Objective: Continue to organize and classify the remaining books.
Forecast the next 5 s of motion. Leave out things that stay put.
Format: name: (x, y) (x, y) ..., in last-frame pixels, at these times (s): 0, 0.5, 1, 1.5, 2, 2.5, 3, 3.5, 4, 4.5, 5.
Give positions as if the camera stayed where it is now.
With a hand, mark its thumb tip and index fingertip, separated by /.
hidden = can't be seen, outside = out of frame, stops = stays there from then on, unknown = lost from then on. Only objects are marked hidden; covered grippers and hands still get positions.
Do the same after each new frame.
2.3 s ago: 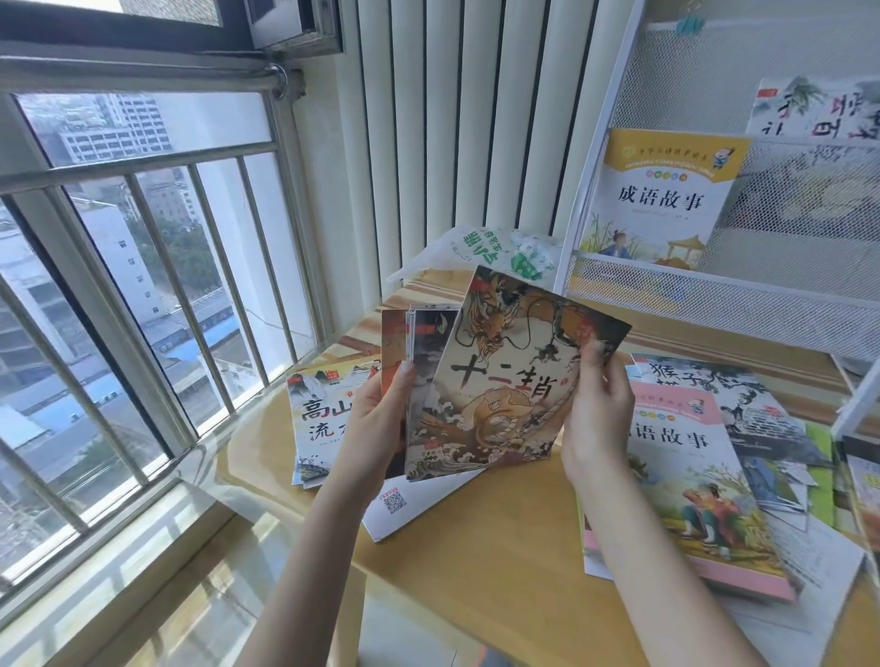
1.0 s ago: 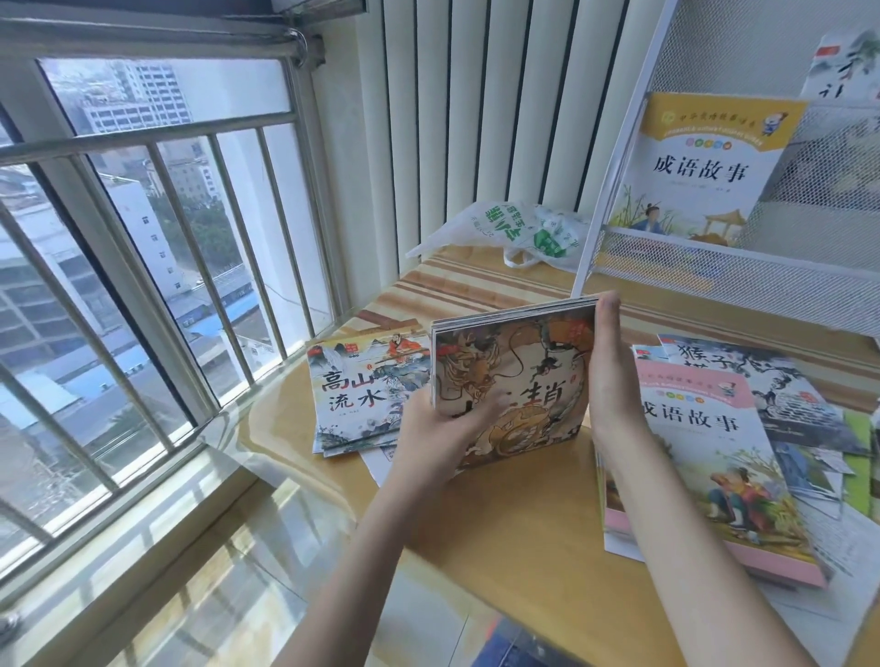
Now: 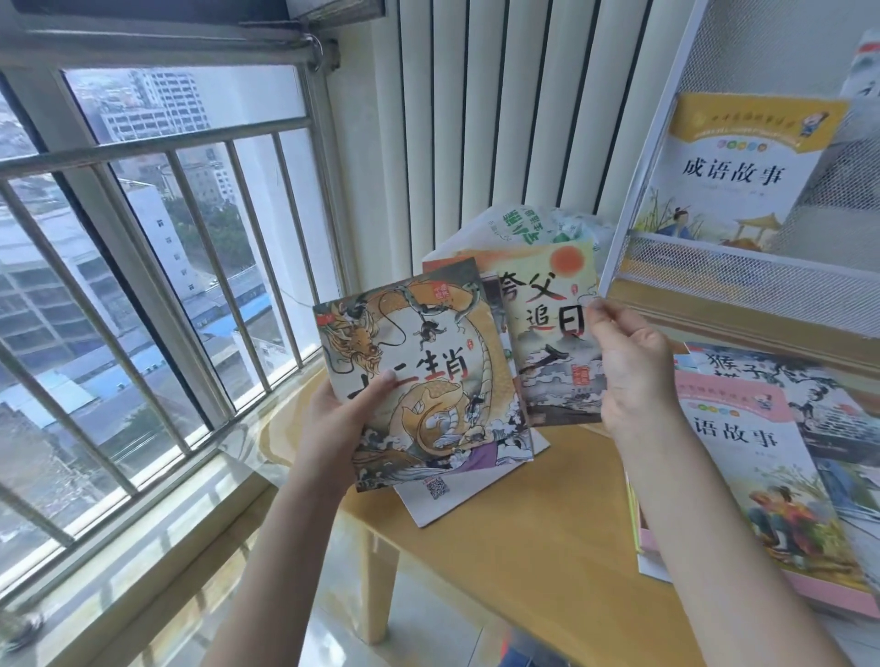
zodiac dragon picture book bundle: (419, 374) (395, 386) (476, 458) (488, 328) hidden hidden hidden hidden hidden hidden hidden
picture book with running giant and red sun: (543, 330) (572, 315) (468, 361) (494, 394) (430, 344) (420, 388) (419, 402) (548, 382) (568, 425) (634, 384) (555, 428)
mountain and river picture book pile: (392, 406) (392, 406) (392, 406) (392, 406) (392, 406) (416, 449) (425, 484) (549, 262) (571, 331) (556, 328) (555, 515)
purple cowherd and weaver picture books: (461, 484) (461, 484) (461, 484) (461, 484) (461, 484) (461, 484) (461, 484) (461, 484) (461, 484) (439, 393) (407, 280)
left hand: (396, 373)/(384, 367) (380, 379)/(369, 368) (448, 358)/(446, 337) (464, 315)/(468, 335) (403, 335)/(383, 342) (374, 385)/(348, 368) (390, 350)/(376, 352) (520, 346)/(498, 308) (512, 439)/(515, 391) (419, 485)/(442, 435) (352, 221)/(340, 244)
right hand: (585, 301)/(586, 296) (659, 287)/(662, 285) (543, 311)/(561, 315) (585, 267)/(531, 290) (454, 311)/(476, 307) (455, 348)/(468, 341) (447, 344)/(462, 347) (612, 337)/(584, 324) (617, 423)/(590, 392) (700, 354)/(666, 353) (564, 380)/(601, 366)

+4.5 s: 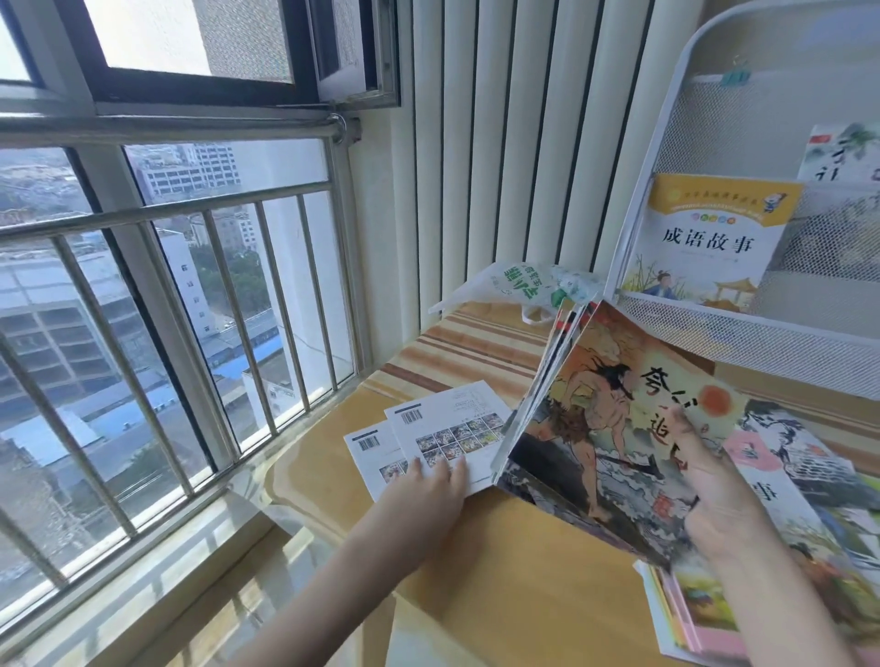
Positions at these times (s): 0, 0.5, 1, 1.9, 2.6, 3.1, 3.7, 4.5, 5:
picture book with running giant and red sun: (619, 433) (550, 476) (556, 515) hidden hidden hidden hidden hidden hidden
mountain and river picture book pile: (543, 378) (548, 565) (557, 567) hidden hidden hidden hidden hidden hidden
purple cowherd and weaver picture books: (437, 437) (408, 333) (568, 392) (533, 493) (541, 491) (528, 436) (530, 495) (550, 531) (550, 531)
pink idiom story book stack: (770, 529) (770, 529) (770, 529) (770, 529) (770, 529) (770, 529) (770, 529) (748, 546) (772, 541)
left hand: (415, 530)/(439, 480) (363, 281)/(352, 300) (500, 297)/(491, 307) (473, 436)/(467, 434) (508, 421)/(491, 426) (494, 392)/(473, 353) (490, 447)/(444, 481) (670, 439)/(643, 453) (712, 406)/(673, 409)
right hand: (676, 406)/(649, 405) (556, 428)/(594, 416) (591, 370)/(575, 389) (557, 459)/(579, 414) (564, 453)/(577, 432) (549, 399)/(572, 369) (541, 435)/(577, 480) (764, 488)/(777, 487) (788, 489)/(809, 474)

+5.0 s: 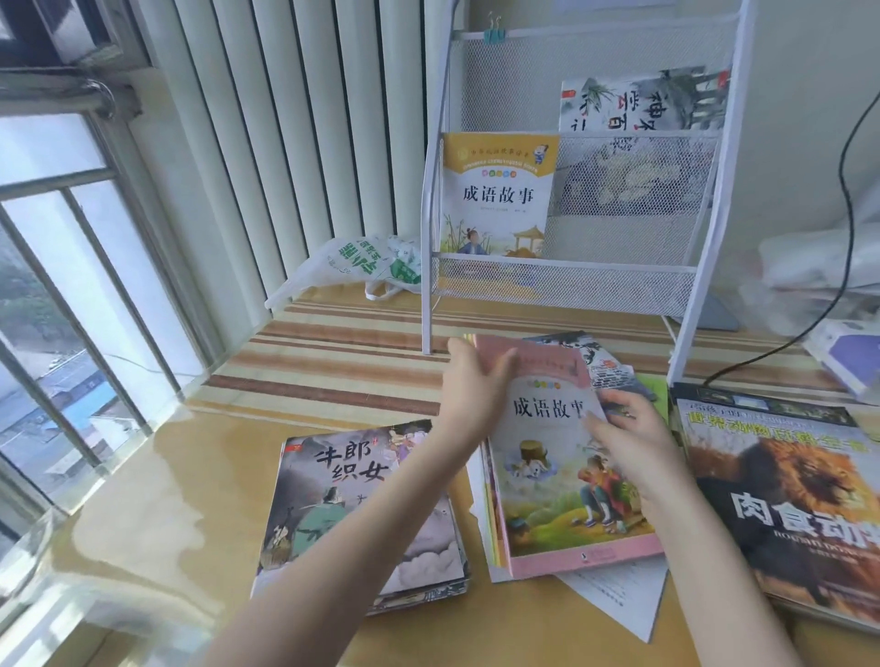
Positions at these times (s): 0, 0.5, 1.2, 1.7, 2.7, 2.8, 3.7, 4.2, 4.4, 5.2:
pink idiom story book stack: (564, 454) (557, 402) (512, 369) (311, 339) (300, 379) stops
ink-painted monkey picture books: (598, 360) (598, 360) (598, 360) (598, 360) (565, 388) (560, 371) (523, 361) (439, 375) (423, 387) (410, 390)
colorful phoenix picture book: hidden hidden hidden hidden hidden hidden hidden (566, 399) (557, 398) (516, 338)
left hand: (514, 348)/(486, 358) (497, 283)/(500, 296) (493, 364)/(468, 371) (338, 369)/(356, 388) (444, 364)/(450, 361) (487, 382)/(485, 373) (484, 367)/(476, 362) (398, 363)/(392, 338) (377, 378)/(372, 365) (401, 326)/(431, 353)
right hand: (580, 404)/(594, 386) (669, 282)/(611, 285) (558, 360)/(563, 389) (322, 314)/(349, 303) (508, 359)/(516, 339) (519, 404)/(538, 367) (532, 398)/(521, 390) (569, 457)/(615, 403) (562, 455)/(614, 389) (546, 341)/(540, 381)

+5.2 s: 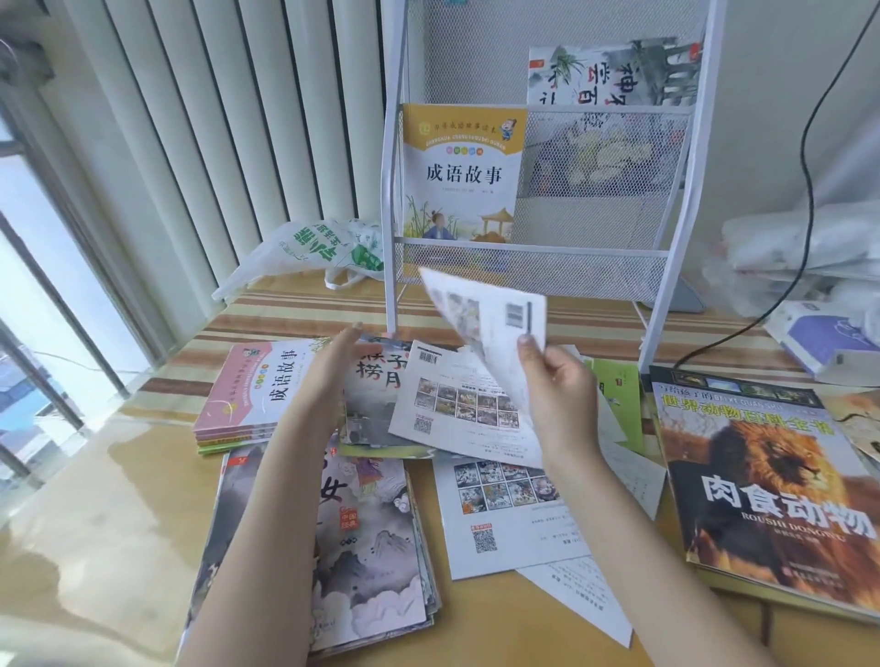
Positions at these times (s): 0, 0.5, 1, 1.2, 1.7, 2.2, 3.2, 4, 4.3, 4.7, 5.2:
ink-painted monkey picture books: (374, 392) (375, 443) (422, 427) hidden hidden hidden hidden hidden hidden hidden hidden
colorful phoenix picture book: (488, 330) (392, 385) (385, 383) (390, 386) hidden hidden hidden hidden hidden hidden hidden
picture book with boy and curtained bed: (461, 406) (486, 391) (510, 344) (519, 343) (432, 398) (364, 399) (372, 406) (376, 465) (378, 474) (414, 462) (428, 457)
blue sea-wave picture book: (502, 502) (502, 502) (502, 502) (502, 502) (502, 502) (502, 502) (546, 456) (383, 442) (389, 451) (405, 400) (433, 430)
picture book with robed scholars: (584, 584) (584, 584) (584, 584) (584, 584) (584, 584) (584, 584) (573, 574) (407, 371) (433, 385) (498, 342) (436, 356)
left hand: (363, 319)/(397, 347) (368, 372)/(340, 336) (359, 377)/(361, 337) (362, 373)/(368, 332) (413, 344)/(415, 345) (327, 367)/(299, 313) (334, 376)/(322, 334) (380, 371)/(374, 373) (404, 354)/(383, 376) (380, 369)/(394, 349) (404, 342)/(400, 319)
right hand: (519, 333)/(514, 376) (430, 457)/(454, 373) (563, 288)/(542, 283) (583, 253)/(556, 251) (439, 307)/(450, 294) (518, 399)/(556, 368) (535, 402)/(543, 382) (477, 435)/(424, 393) (475, 379)/(505, 348) (545, 353)/(549, 354) (473, 379)/(505, 362)

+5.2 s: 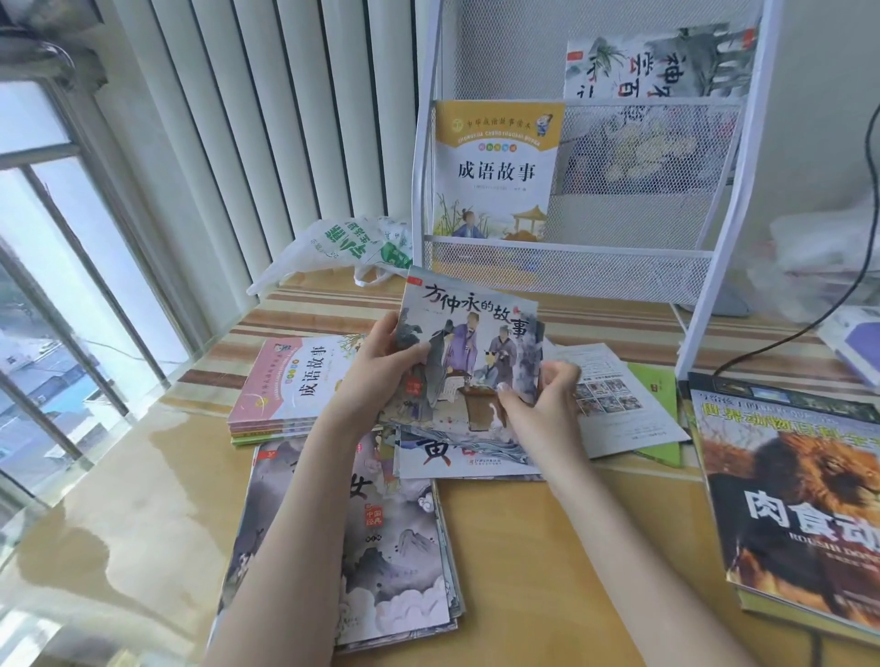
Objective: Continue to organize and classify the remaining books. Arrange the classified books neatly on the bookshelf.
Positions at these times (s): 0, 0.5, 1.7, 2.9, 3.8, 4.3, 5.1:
picture book with robed scholars: (465, 358) (496, 381) (396, 384) hidden hidden hidden hidden
picture book with orange Nian beast: (612, 399) (612, 399) (543, 328) (547, 380) (505, 392) (355, 514) (532, 505)
left hand: (432, 342)/(427, 319) (467, 390)/(459, 350) (396, 358)/(378, 359) (465, 267)/(507, 285) (483, 324)/(431, 337) (302, 452)/(261, 463) (475, 464)/(459, 414)
right hand: (500, 381)/(534, 365) (537, 352)/(566, 301) (589, 219)/(596, 252) (620, 268)/(597, 280) (531, 354)/(566, 345) (381, 464)/(446, 442) (584, 483)/(600, 425)

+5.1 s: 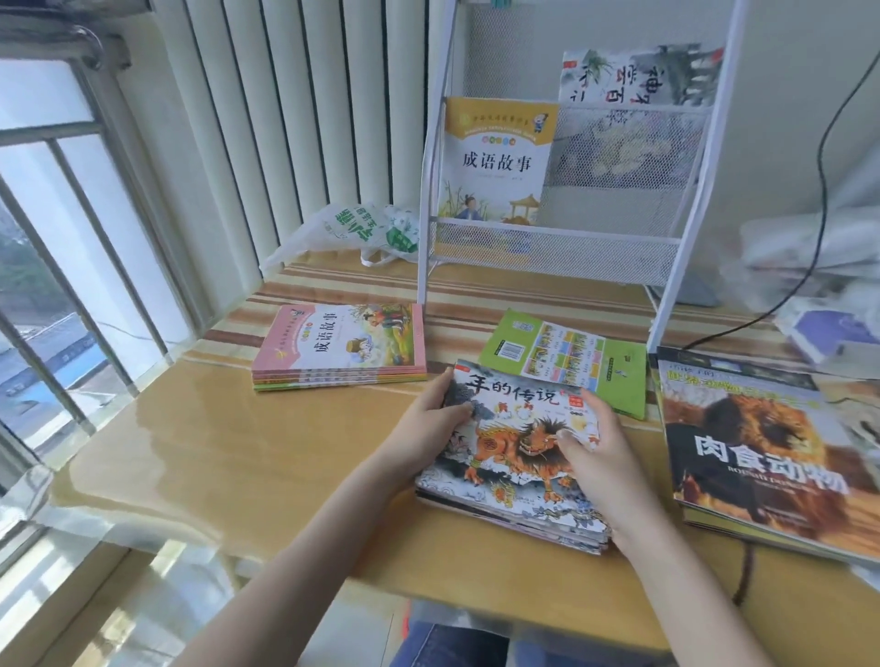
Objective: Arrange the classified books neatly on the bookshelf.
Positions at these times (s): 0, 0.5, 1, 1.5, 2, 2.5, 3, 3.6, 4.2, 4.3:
green idiom story book: (567, 360) (569, 353) (565, 345) (488, 238) (358, 327) (364, 351) (361, 348) (346, 343) stops
lion cover animal books: (763, 454) (763, 454) (763, 454) (763, 454) (763, 454) (763, 454) (763, 454) (763, 454) (781, 446) (784, 443)
left hand: (468, 409)/(454, 370) (506, 356)/(529, 346) (543, 378)/(549, 346) (457, 250)/(464, 258) (287, 301)/(261, 279) (288, 329)/(280, 324) (286, 318)/(278, 322) (512, 296)/(525, 297) (690, 376)/(682, 371) (694, 381)/(693, 380)
right hand: (559, 422)/(575, 377) (603, 396)/(568, 361) (643, 380)/(598, 355) (543, 271)/(561, 257) (380, 273)/(384, 252) (385, 309)/(372, 298) (393, 321)/(403, 296) (577, 335)/(553, 327) (825, 464)/(861, 450) (826, 463)/(871, 446)

